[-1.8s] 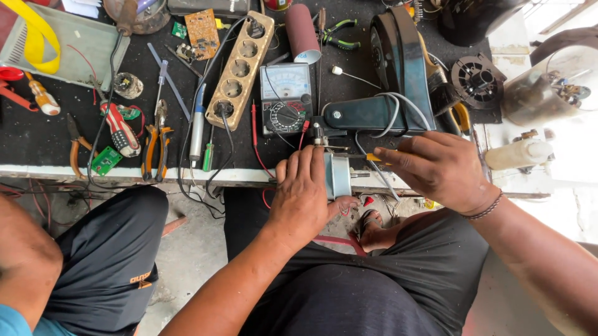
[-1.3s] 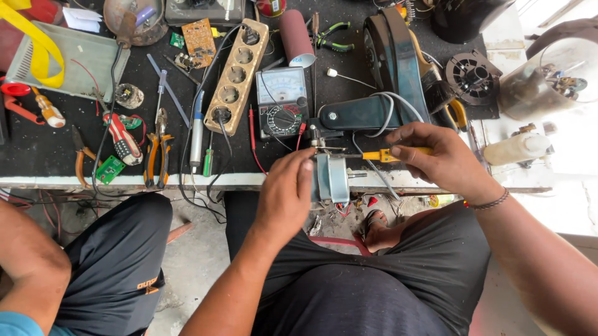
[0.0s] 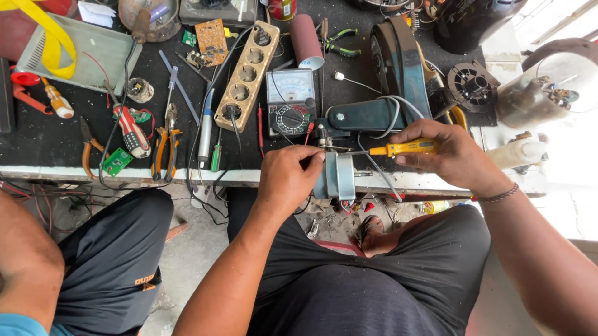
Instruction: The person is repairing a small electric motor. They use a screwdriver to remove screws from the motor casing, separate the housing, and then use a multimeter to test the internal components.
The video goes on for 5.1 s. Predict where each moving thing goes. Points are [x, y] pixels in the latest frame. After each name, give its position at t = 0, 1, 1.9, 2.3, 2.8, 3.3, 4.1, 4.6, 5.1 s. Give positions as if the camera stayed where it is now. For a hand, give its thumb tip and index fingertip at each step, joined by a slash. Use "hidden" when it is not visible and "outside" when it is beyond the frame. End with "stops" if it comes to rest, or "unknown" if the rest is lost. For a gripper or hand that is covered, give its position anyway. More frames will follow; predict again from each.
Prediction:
right hand: [398, 162]/[391, 143] [401, 166]/[390, 146] [398, 165]/[390, 151] [396, 164]/[392, 146] [398, 150]/[411, 170] [400, 149]/[394, 150] [403, 152]/[397, 156] [399, 157]/[392, 147] [399, 163]/[393, 153]

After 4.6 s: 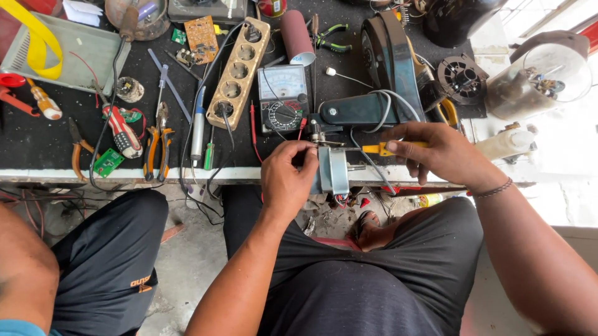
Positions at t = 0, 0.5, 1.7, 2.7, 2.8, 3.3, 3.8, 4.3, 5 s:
yellow-handled screwdriver: [384, 148] [386, 148] [349, 134] [419, 167] [419, 170] [422, 187] [422, 195] [419, 198] [422, 193]
small silver screw: hidden hidden hidden [362, 173] [364, 173] [369, 177] [372, 182] stops
left hand: [312, 151]/[313, 149] [309, 154]/[312, 150] [313, 155]/[314, 150] [352, 181]/[357, 171] [354, 182]/[359, 170] [357, 183]/[362, 170] [358, 181]/[361, 171] [358, 184]/[362, 170] [365, 183]/[369, 172]
right hand: [392, 150]/[385, 140] [391, 156]/[386, 146] [338, 149]/[340, 144] [373, 178]/[378, 168] [374, 178]/[378, 167] [381, 182]/[383, 170] [377, 188]/[378, 175] [377, 186]/[379, 175] [376, 189]/[384, 176]

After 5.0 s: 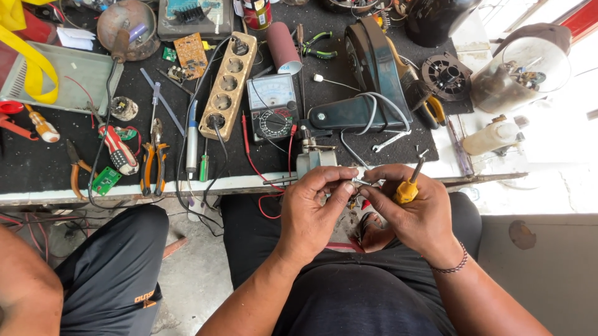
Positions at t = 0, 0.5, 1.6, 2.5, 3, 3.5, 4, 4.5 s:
yellow-handled screwdriver: [407, 189] [406, 193] [409, 190] [409, 195] [406, 196] [407, 198] [403, 198] [456, 141]
small silver screw: [361, 182] [361, 182] [362, 186] [365, 188] [363, 190] [363, 190] [362, 194] [434, 144]
left hand: [351, 183]/[355, 173] [353, 187]/[356, 174] [358, 187]/[361, 175] [363, 191]/[364, 165] [359, 189]/[363, 183] [354, 187]/[366, 173] [356, 194]/[366, 183] [329, 203]/[320, 187]
right hand: [363, 189]/[369, 176] [367, 184]/[372, 171] [369, 193]/[373, 178] [375, 199]/[379, 175] [370, 200]/[377, 176] [372, 201]/[379, 176] [370, 203]/[376, 180] [434, 146]/[438, 142]

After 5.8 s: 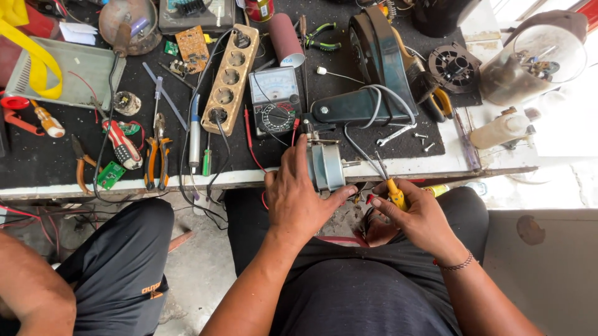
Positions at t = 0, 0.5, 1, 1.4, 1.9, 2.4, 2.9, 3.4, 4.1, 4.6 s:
yellow-handled screwdriver: [394, 191] [401, 186] [402, 186] [403, 184] [397, 184] [395, 183] [416, 162] [433, 97] [393, 153] [390, 160]
silver electric fan motor: [323, 167] [324, 167] [327, 165] [333, 164] [332, 165] [333, 168] [336, 175] [338, 174] [325, 166] [322, 165]
dark teal fan base with neck: [377, 79] [377, 79] [384, 80] [384, 79] [382, 76] [380, 76] [375, 80] [368, 77] [350, 71] [344, 69]
left hand: [355, 191]/[302, 133] [356, 183]/[303, 142] [350, 180]/[302, 145] [351, 170]/[312, 148] [340, 163]/[314, 145] [328, 168]/[314, 151] [332, 174]/[319, 157] [328, 164]/[319, 147] [299, 158]/[314, 153] [294, 151]/[313, 147]
right hand: [373, 201]/[376, 193] [375, 192]/[380, 185] [377, 193]/[381, 186] [376, 191]/[378, 182] [371, 192]/[373, 180] [371, 192]/[370, 179] [390, 169]/[394, 150] [398, 100]/[414, 72] [366, 170]/[370, 153] [359, 173]/[364, 152]

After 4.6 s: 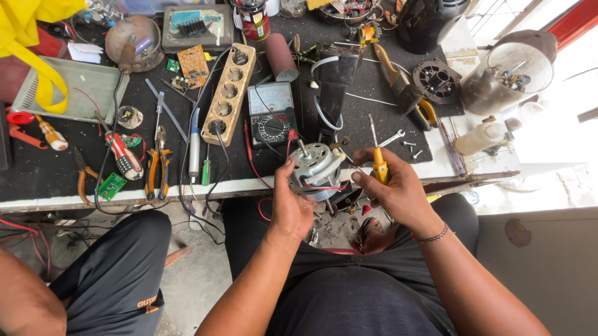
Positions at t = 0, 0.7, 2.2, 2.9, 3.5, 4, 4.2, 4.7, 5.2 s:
yellow-handled screwdriver: [379, 164] [380, 170] [376, 157] [369, 172] [394, 168] [359, 127] [341, 102] [309, 90] [304, 90]
silver electric fan motor: [317, 171] [305, 161] [324, 169] [326, 175] [321, 174] [329, 174] stops
dark teal fan base with neck: [335, 82] [318, 74] [355, 81] [375, 96] [367, 94] [360, 86] [355, 73] stops
left hand: [289, 158]/[308, 155] [280, 139]/[297, 136] [330, 156]/[312, 141] [344, 178]/[313, 146] [347, 186]/[298, 146] [357, 190]/[299, 140] [359, 186]/[299, 140] stops
right hand: [351, 177]/[355, 157] [355, 183]/[356, 163] [357, 168]/[356, 158] [359, 189]/[351, 171] [391, 185]/[395, 160] [362, 137]/[366, 110] [336, 111]/[347, 81] [301, 102]/[306, 65] [298, 101]/[301, 66]

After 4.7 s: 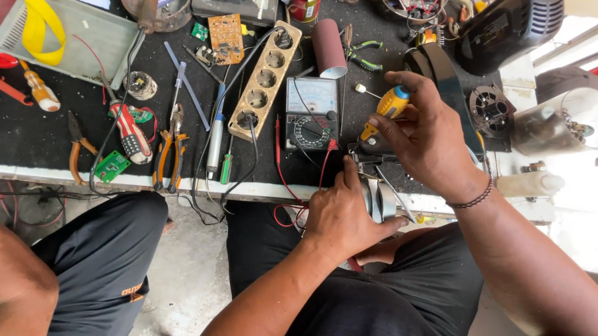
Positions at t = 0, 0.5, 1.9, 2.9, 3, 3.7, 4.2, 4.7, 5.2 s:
yellow-handled screwdriver: [385, 110] [378, 108] [346, 101] [347, 92] [372, 89] [393, 144] [403, 151] [403, 152] [429, 125]
silver electric fan motor: [376, 200] [376, 200] [376, 199] [377, 201] [376, 201] [368, 206] [368, 212] [366, 210] [365, 208]
dark teal fan base with neck: [435, 98] [435, 98] [435, 98] [435, 98] [435, 98] [438, 108] [443, 113] [441, 112] [438, 107]
left hand: [404, 221]/[345, 155] [405, 221]/[345, 155] [400, 219]/[358, 167] [402, 222]/[362, 176] [400, 221]/[362, 179] [390, 236]/[353, 150] [393, 248]/[362, 150] [387, 247]/[343, 144] [385, 246]/[343, 150]
right hand: [372, 122]/[390, 80] [367, 119]/[382, 79] [324, 109]/[334, 73] [334, 93]/[324, 60] [362, 77]/[359, 35] [383, 165]/[381, 138] [387, 170]/[389, 145] [387, 171]/[388, 144] [417, 118]/[406, 112]

